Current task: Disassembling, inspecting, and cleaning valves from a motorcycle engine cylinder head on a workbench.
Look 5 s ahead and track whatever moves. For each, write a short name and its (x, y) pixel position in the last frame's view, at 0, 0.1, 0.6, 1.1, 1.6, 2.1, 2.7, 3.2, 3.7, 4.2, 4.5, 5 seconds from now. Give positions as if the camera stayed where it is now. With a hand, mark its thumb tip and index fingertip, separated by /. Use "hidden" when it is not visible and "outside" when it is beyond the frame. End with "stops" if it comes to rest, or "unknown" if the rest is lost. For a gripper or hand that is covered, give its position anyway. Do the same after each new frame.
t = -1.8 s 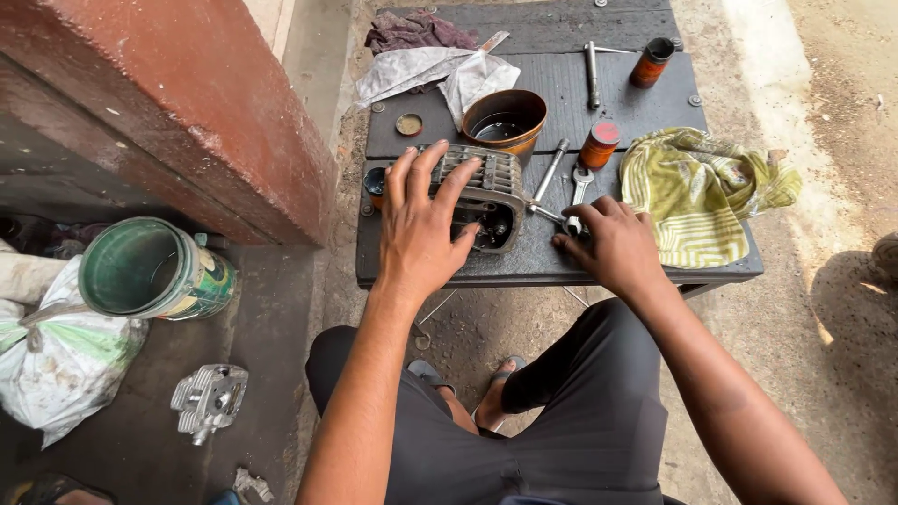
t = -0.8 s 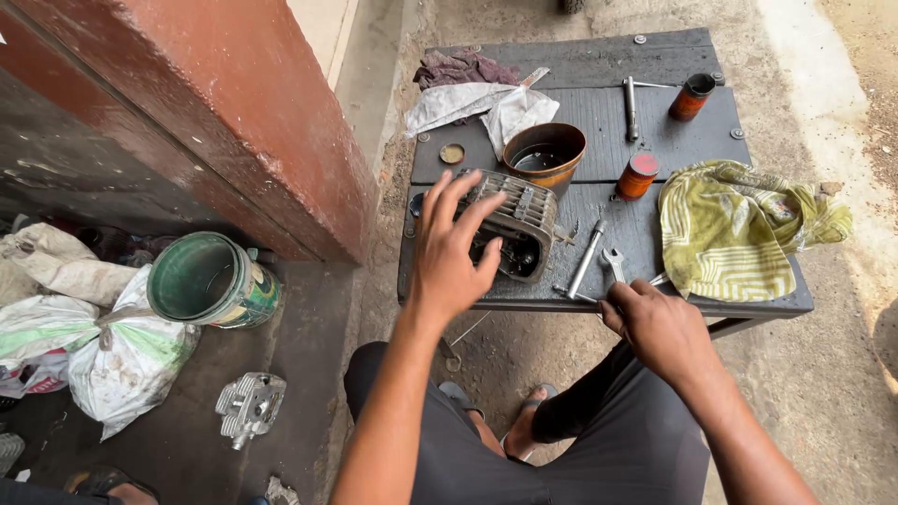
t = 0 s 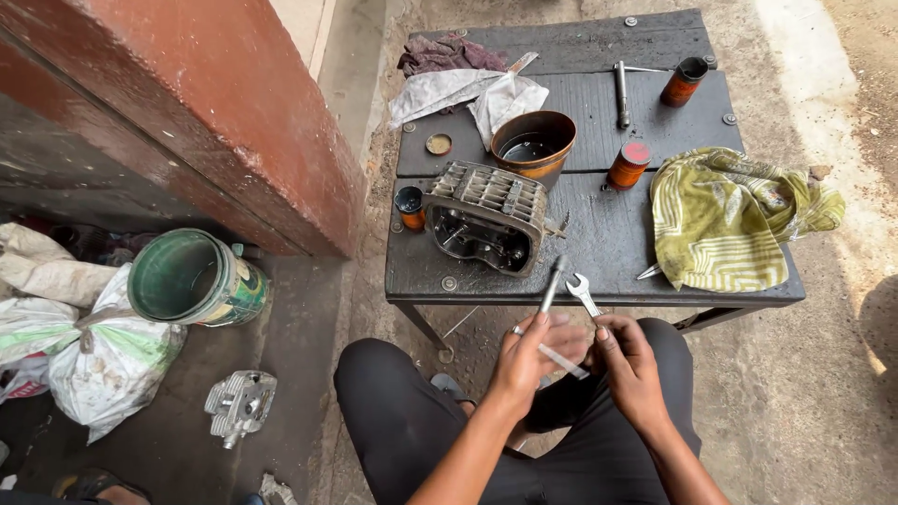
dark finned cylinder head: (485, 216) (485, 216) (468, 224) (480, 222) (486, 222) (488, 220) (480, 223) stops
T-handle socket wrench: (547, 297) (528, 315) (486, 322) (477, 321) (481, 316) (478, 312) (470, 314) (474, 313) (471, 324) (471, 319) (474, 321) (465, 320)
open-end spanner: (589, 304) (605, 308) (509, 187) (517, 195) (524, 194) (550, 204) (501, 301) (498, 294) stops
left hand: (537, 315)/(563, 321) (521, 339)/(545, 344) (498, 353)/(513, 351) (490, 353)/(504, 354) (491, 349)/(481, 348) (473, 340)/(502, 338) (484, 345)/(483, 342) (482, 354)/(468, 333) (470, 363)/(444, 327) (489, 365)/(466, 374) (484, 355)/(459, 380) (448, 348)/(431, 381)
right hand: (596, 336)/(591, 331) (606, 333)/(609, 307) (521, 211)/(517, 178) (513, 228)/(525, 199) (515, 233)/(525, 200) (531, 227)/(553, 210) (507, 310)/(517, 322) (498, 299)/(512, 315) (495, 303)/(511, 315) (514, 283)/(507, 322) (505, 287)/(524, 325) (502, 289)/(513, 327)

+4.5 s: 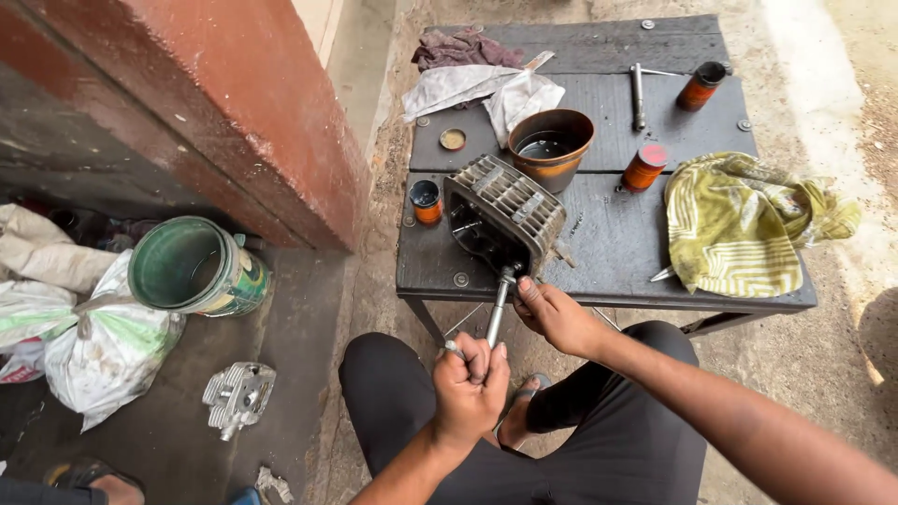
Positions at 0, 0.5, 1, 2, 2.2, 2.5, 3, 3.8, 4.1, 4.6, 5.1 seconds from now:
dark finned cylinder head: (504, 215) (504, 215) (504, 215) (492, 175) (484, 165) (470, 173) (493, 175) (504, 172) (504, 187) (498, 198) (503, 195)
T-handle socket wrench: (497, 313) (488, 312) (493, 308) (486, 257) (481, 257) (479, 267) (490, 265) (496, 270) (494, 277) (486, 286) (473, 280)
open-end spanner: (519, 284) (517, 284) (516, 285) (603, 216) stops
left hand: (502, 347)/(476, 372) (466, 339)/(447, 372) (459, 336)/(445, 364) (488, 273)/(481, 264) (482, 287)/(471, 281) (474, 288)/(478, 293) (490, 281)/(489, 294) (481, 287)/(500, 306) (481, 306)/(488, 317) (476, 307)/(486, 318) (470, 308)/(466, 311)
right hand: (521, 280)/(538, 318) (519, 282)/(527, 320) (523, 288)/(525, 327) (494, 203)/(525, 125) (493, 204)/(512, 123) (490, 216)/(498, 132) (515, 201)/(530, 123) (471, 177)/(542, 166) (462, 183)/(532, 162) (465, 199)/(531, 162) (479, 169)/(523, 174)

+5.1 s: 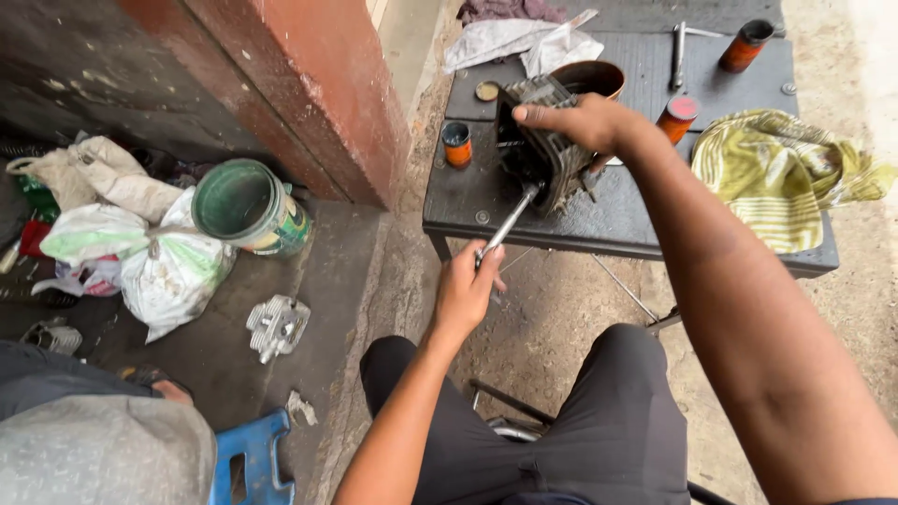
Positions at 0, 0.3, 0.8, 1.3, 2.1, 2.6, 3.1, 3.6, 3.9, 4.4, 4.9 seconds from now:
dark finned cylinder head: (543, 143) (551, 150) (541, 146) (541, 155) (548, 120) (539, 137) (540, 136) (540, 141) (542, 140) (546, 142) (540, 147)
T-handle socket wrench: (507, 224) (508, 234) (493, 229) (494, 231) (496, 205) (493, 217) (493, 213) (494, 221) (496, 222) (501, 220) (492, 226)
left hand: (501, 248)/(497, 254) (546, 331)/(542, 283) (453, 279)/(452, 237) (488, 325)/(494, 282) (470, 248)/(476, 209) (465, 290)/(466, 260) (474, 271)/(483, 256) (486, 309)/(491, 278) (469, 295)/(470, 261) (480, 280)/(487, 271) (470, 285)/(470, 253)
right hand: (522, 114)/(565, 129) (530, 130)/(559, 124) (522, 129)/(554, 136) (518, 133)/(559, 144) (532, 107)/(575, 117) (521, 120)/(561, 127) (524, 126)/(561, 127) (525, 127)/(571, 130) (523, 129)/(573, 127) (526, 131)/(568, 127) (524, 128)/(542, 130)

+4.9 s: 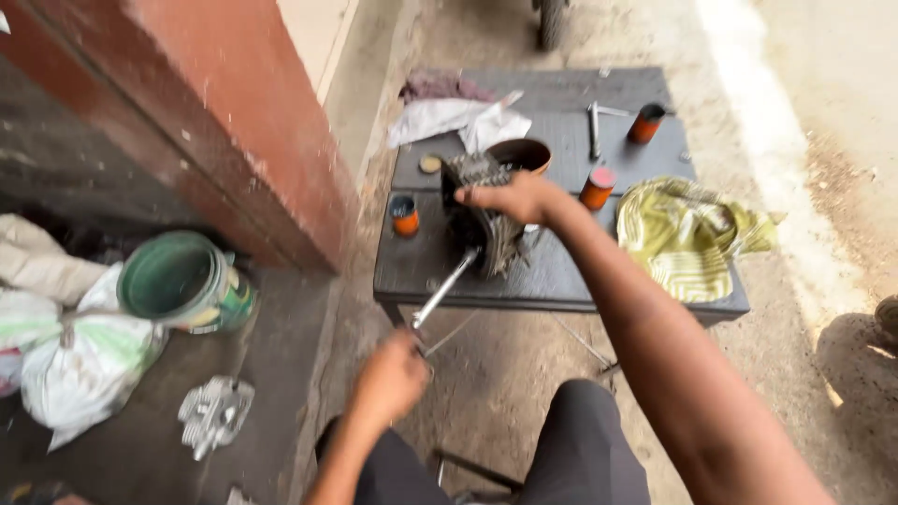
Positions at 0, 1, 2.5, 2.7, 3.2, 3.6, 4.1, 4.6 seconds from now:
left hand: (426, 349)/(424, 316) (434, 362)/(438, 322) (409, 341)/(411, 300) (436, 353)/(440, 310) (428, 352)/(432, 313) (436, 360)/(440, 327) (411, 328)/(417, 289) (438, 359)/(449, 327)
right hand: (467, 198)/(483, 198) (465, 202)/(506, 210) (464, 199)/(505, 210) (470, 194)/(521, 199) (472, 192)/(518, 208) (472, 197)/(519, 207) (478, 194)/(516, 204) (484, 199)/(513, 200)

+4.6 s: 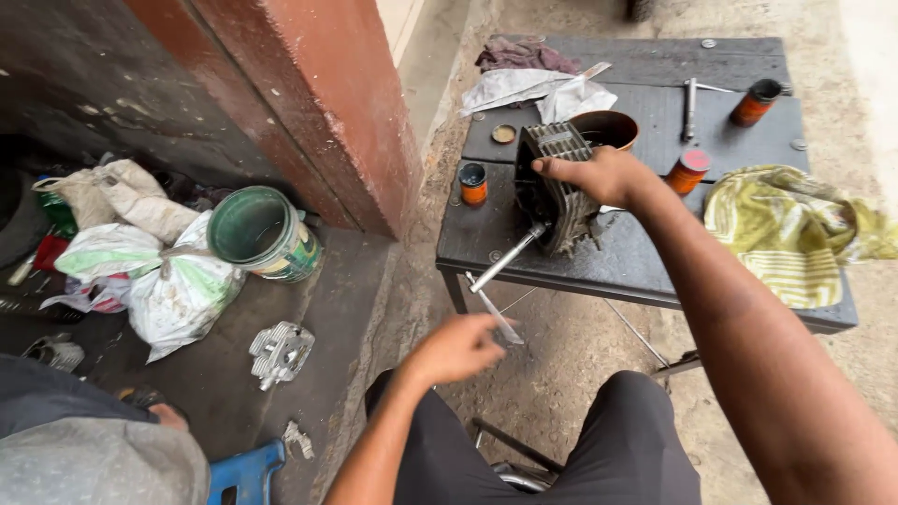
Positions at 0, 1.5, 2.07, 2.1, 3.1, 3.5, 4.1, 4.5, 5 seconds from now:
left hand: (485, 330)/(500, 299) (466, 311)/(478, 268) (473, 350)/(475, 314) (489, 362)/(496, 324) (486, 349)/(494, 308) (491, 351)/(497, 304) (456, 332)/(464, 297) (489, 350)/(497, 312) (465, 303)/(467, 255)
right hand: (551, 168)/(582, 172) (527, 172)/(564, 189) (526, 171)/(568, 192) (525, 171)/(567, 191) (528, 176)/(566, 193) (526, 179)/(561, 191) (529, 173)/(569, 191) stops

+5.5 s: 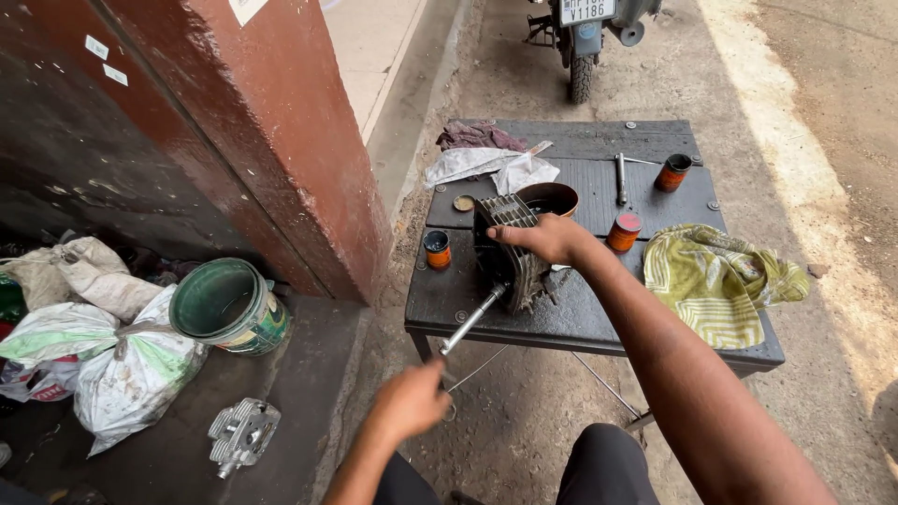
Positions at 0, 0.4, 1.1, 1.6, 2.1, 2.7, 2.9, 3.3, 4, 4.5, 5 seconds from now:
left hand: (437, 384)/(434, 350) (459, 402)/(463, 363) (454, 398)/(460, 360) (434, 356)/(439, 314) (434, 387)/(436, 350) (426, 366)/(428, 329) (467, 422)/(476, 386) (462, 399)/(471, 360) (468, 394)/(464, 375) (424, 348)/(421, 326) (444, 390)/(452, 356)
right hand: (494, 233)/(537, 250) (495, 235)/(536, 247) (493, 231)/(531, 244) (492, 238)/(527, 252) (490, 236)/(529, 241) (485, 240)/(531, 243) (491, 238)/(527, 246) (493, 234)/(526, 238) (502, 235)/(512, 234) (502, 232)/(498, 232) (488, 239)/(527, 251)

